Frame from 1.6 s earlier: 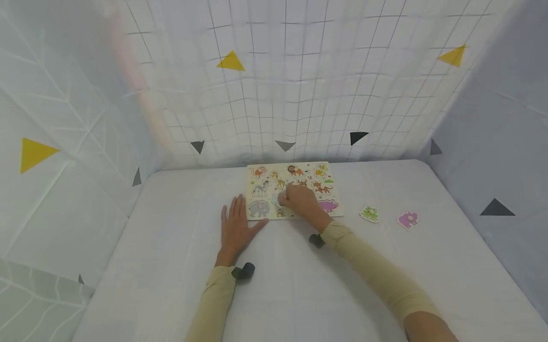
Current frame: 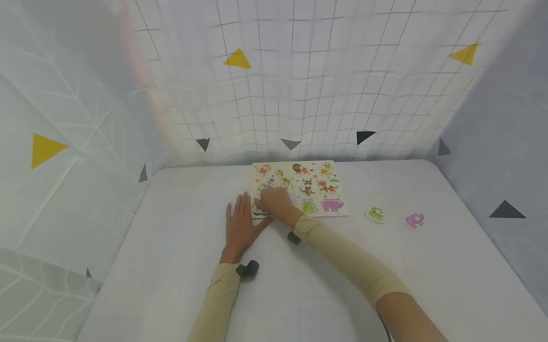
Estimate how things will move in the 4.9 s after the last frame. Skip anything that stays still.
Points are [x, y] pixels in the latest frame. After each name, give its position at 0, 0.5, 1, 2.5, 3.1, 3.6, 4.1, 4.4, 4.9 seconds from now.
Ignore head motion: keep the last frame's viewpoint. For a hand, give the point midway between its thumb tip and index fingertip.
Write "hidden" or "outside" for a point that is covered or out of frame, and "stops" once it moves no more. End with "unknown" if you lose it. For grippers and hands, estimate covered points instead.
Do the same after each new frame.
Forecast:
green frog puzzle piece: [375, 215] [375, 215] [375, 215] [375, 215] [375, 215] [375, 215] [376, 214] [376, 213] [364, 203]
right hand: [268, 202] [267, 203] [268, 205] [318, 187] [356, 195] [379, 206] [383, 210] [382, 208] [371, 198]

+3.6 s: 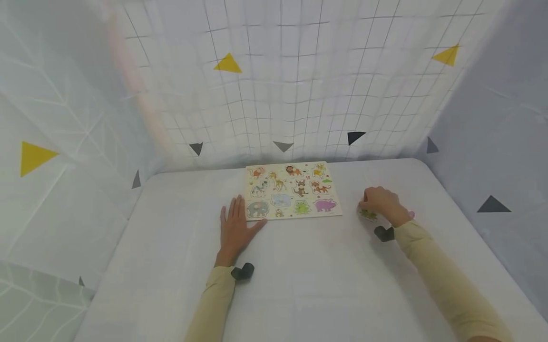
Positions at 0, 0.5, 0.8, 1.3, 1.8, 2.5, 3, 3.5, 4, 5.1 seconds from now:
green frog puzzle piece: [368, 213] [368, 212] [368, 211] [356, 202] [337, 196] [309, 202] [302, 206] stops
right hand: [371, 204] [374, 208] [374, 206] [363, 197] [342, 193] [312, 198] [306, 204] [306, 205] [312, 201] [374, 199]

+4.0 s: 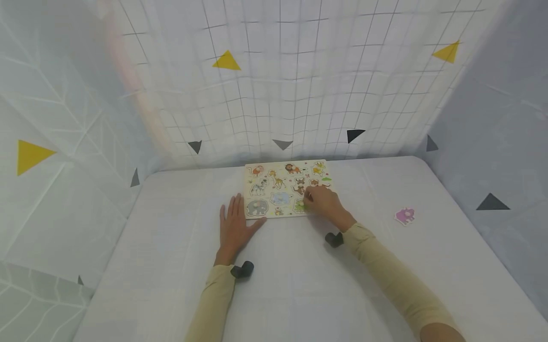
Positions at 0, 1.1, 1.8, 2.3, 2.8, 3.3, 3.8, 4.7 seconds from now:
pink hippo puzzle piece: [405, 216] [405, 216] hidden hidden hidden hidden [365, 198] [338, 190]
right hand: [311, 200] [373, 197] [409, 204] [415, 208] [413, 210] [401, 205] [374, 197] [346, 192]

